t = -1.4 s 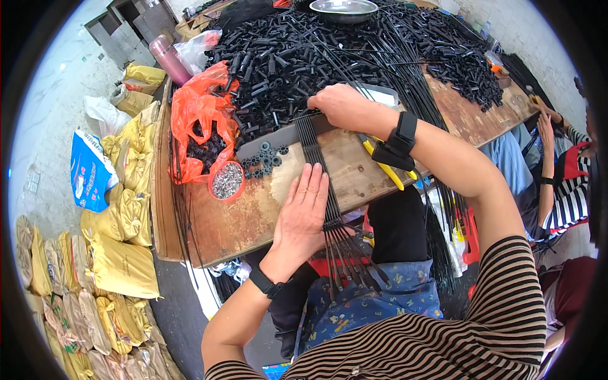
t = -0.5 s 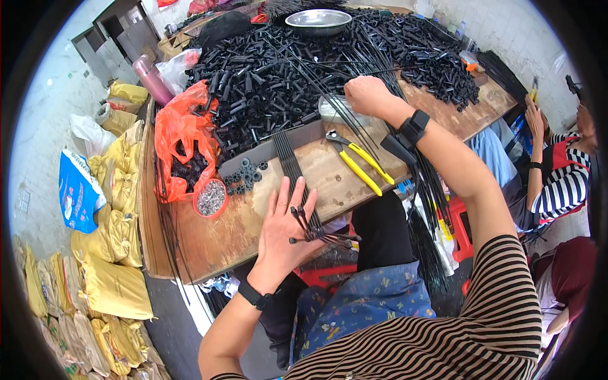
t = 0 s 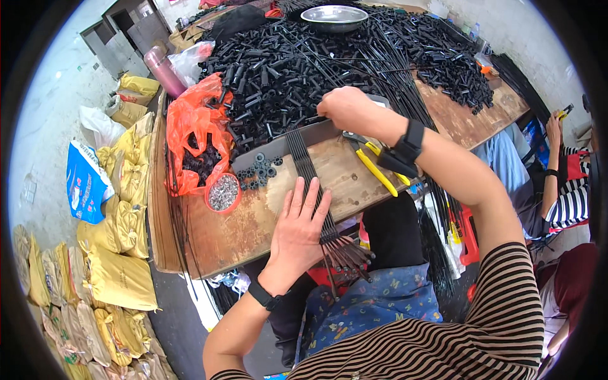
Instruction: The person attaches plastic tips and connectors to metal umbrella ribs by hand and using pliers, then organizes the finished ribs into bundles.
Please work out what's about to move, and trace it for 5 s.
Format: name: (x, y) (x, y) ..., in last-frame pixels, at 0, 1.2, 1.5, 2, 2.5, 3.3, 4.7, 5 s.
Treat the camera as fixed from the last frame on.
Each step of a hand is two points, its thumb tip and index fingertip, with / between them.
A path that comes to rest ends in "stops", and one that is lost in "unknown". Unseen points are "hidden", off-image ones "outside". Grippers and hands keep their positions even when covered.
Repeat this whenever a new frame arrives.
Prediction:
thin silver wire: (308, 122) (300, 126) (300, 126) (298, 126) (297, 128) (293, 129) hidden hidden
right hand: (333, 115)/(327, 115) (323, 120)/(317, 122) (322, 118)/(319, 119) (323, 119)/(319, 120) (319, 119)/(316, 120) (311, 121)/(310, 121) (358, 86)/(354, 87) (372, 103)/(368, 104)

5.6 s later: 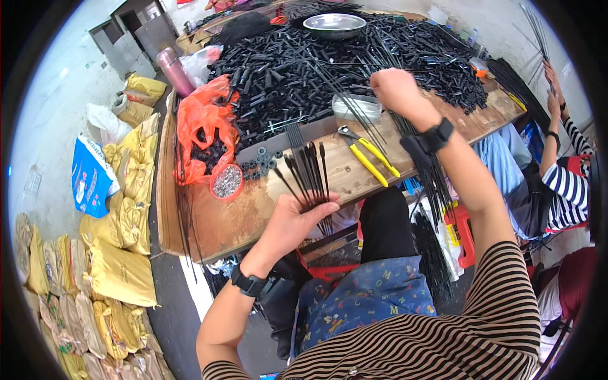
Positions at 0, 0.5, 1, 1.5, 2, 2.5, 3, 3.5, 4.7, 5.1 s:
bundle of black umbrella ribs: (311, 185) (306, 187) (304, 195) (307, 191) (309, 190) (315, 191) (313, 183) (215, 174) (336, 287) (302, 249)
thin silver wire: hidden hidden (317, 140) (321, 130) (317, 130) (323, 131) (331, 134) hidden hidden hidden
left hand: (333, 206)/(336, 199) (322, 191)/(327, 183) (303, 151)/(306, 137) (308, 147)/(311, 132) (315, 148)/(318, 129) (327, 149)/(330, 138) (327, 210)/(333, 203) (248, 182)/(270, 181) (323, 300)/(315, 313) (292, 270)/(294, 288)
right hand: (379, 88)/(378, 88) (368, 155)/(358, 145) (347, 141)/(342, 132) (365, 128)/(353, 121) (362, 127)/(349, 119) (356, 131)/(345, 122) (332, 139)/(316, 128) (300, 138)/(280, 134) (347, 297)/(362, 289) (376, 208)/(368, 221)

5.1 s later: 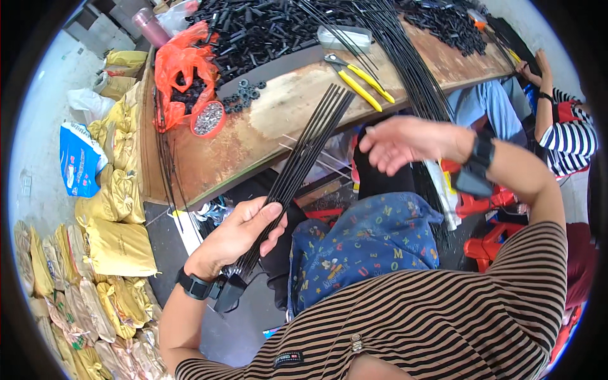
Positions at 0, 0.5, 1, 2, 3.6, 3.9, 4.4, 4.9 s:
bundle of black umbrella ribs: (290, 180) (319, 182) (351, 126) (294, 138) (320, 168) (319, 162) (335, 162) (335, 166)
left hand: (279, 205)/(283, 226) (318, 198)/(326, 213) (89, 216)/(128, 188) (220, 79)/(217, 77) (275, 108)/(280, 122) (270, 106)/(277, 121) (244, 24)/(233, 29) (244, 22)/(233, 22)
right hand: (370, 134)/(363, 151) (316, 155)/(302, 169) (417, 63)/(395, 76) (265, 121)/(282, 139) (292, 126)/(283, 138) (294, 122)/(285, 133) (310, 118)/(302, 127) (309, 127)/(300, 137)

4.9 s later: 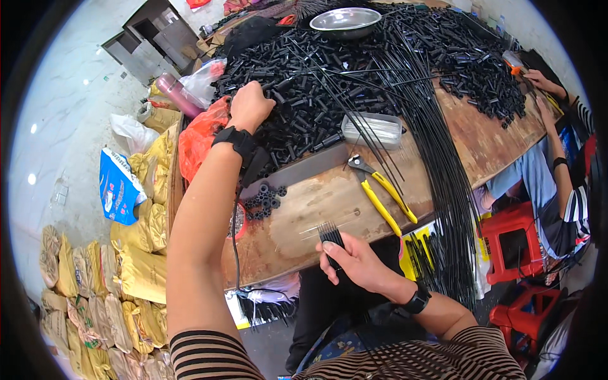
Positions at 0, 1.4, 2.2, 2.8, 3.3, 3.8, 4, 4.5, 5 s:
bundle of black umbrella ribs: (348, 285) (337, 293) (328, 297) (331, 296) (329, 299) stops
long black plastic runner: hidden (259, 225) (259, 240) (257, 241) (259, 243) (258, 244) (260, 245) (260, 253) (262, 265)
short black plastic notch connector: hidden (285, 222) (283, 240) (284, 238) (284, 240) (286, 241) (288, 243) stops
left hand: (270, 100)/(259, 98) (283, 222)/(283, 202) (285, 239)/(277, 225) (278, 238)/(281, 218) (281, 241)/(283, 221) (281, 242)/(284, 219) (282, 244)/(285, 221) (281, 250)/(284, 229) (282, 266)/(282, 226)
right hand: (327, 244)/(319, 251) (318, 258)/(314, 263) (305, 264)/(303, 261) (310, 262)/(305, 257) (307, 267)/(299, 256) stops

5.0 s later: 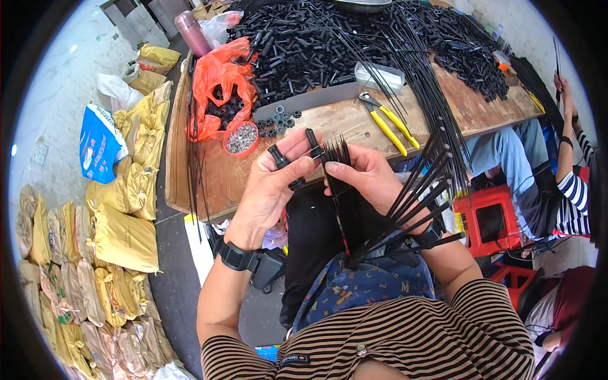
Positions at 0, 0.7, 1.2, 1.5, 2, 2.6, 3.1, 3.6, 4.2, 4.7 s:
bundle of black umbrella ribs: (348, 204) (343, 204) (336, 198) (334, 199) (336, 200) (338, 215) stops
long black plastic runner: (284, 165) (286, 164) (278, 163) (275, 170) (278, 163) (275, 139) (287, 133) (286, 135) (289, 136) (297, 139)
short black plastic notch connector: (314, 145) (310, 141) (306, 136) (300, 142) (309, 143) (303, 165) (306, 161) (304, 165) (309, 166) (311, 164)
left hand: (309, 160)/(307, 130) (316, 156)/(312, 141) (303, 153)/(302, 136) (298, 158)/(297, 141) (301, 160)/(304, 145) (279, 105)/(298, 100) (297, 134)/(299, 127) (297, 144)/(298, 124) (294, 144)/(303, 120) (309, 164)/(310, 138)
right hand: (329, 164)/(321, 165) (325, 164)/(321, 160) (322, 157)/(314, 156) (318, 161)/(309, 161) (323, 162)/(303, 163) (322, 176)/(309, 185) (324, 174)/(309, 180) (321, 176)/(306, 180) (326, 174)/(312, 180) (328, 172)/(313, 175)

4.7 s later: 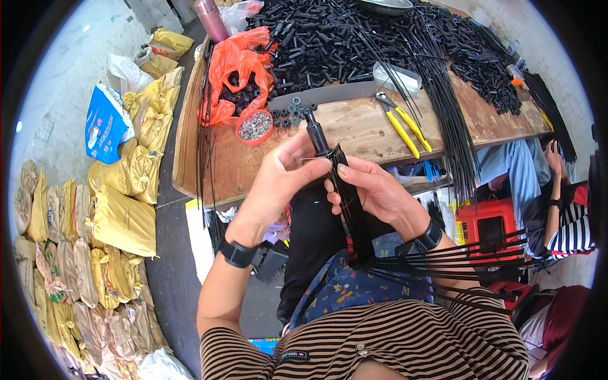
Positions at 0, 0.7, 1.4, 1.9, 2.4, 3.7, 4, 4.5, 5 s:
bundle of black umbrella ribs: (350, 207) (348, 205) (346, 201) (343, 186) (336, 190) (319, 186) stops
long black plastic runner: (314, 131) (306, 130) (313, 117) (325, 104) (317, 104) (297, 101) stops
short black plastic notch connector: (326, 157) (320, 156) (324, 145) (324, 140) (324, 135) (305, 130) (306, 130) (309, 131) hidden
left hand: (325, 156)/(327, 131) (328, 162)/(323, 139) (314, 145)/(322, 127) (354, 154)/(341, 128) (319, 126)/(330, 127) (293, 117)/(309, 116) (300, 121)/(312, 120) stops
right hand: (342, 167)/(326, 169) (337, 165)/(321, 169) (336, 156)/(319, 151) (338, 142)/(331, 126) (329, 146)/(323, 141) (312, 146)/(313, 154) (313, 148)/(312, 148) (314, 152)/(319, 147) (311, 155)/(303, 149)

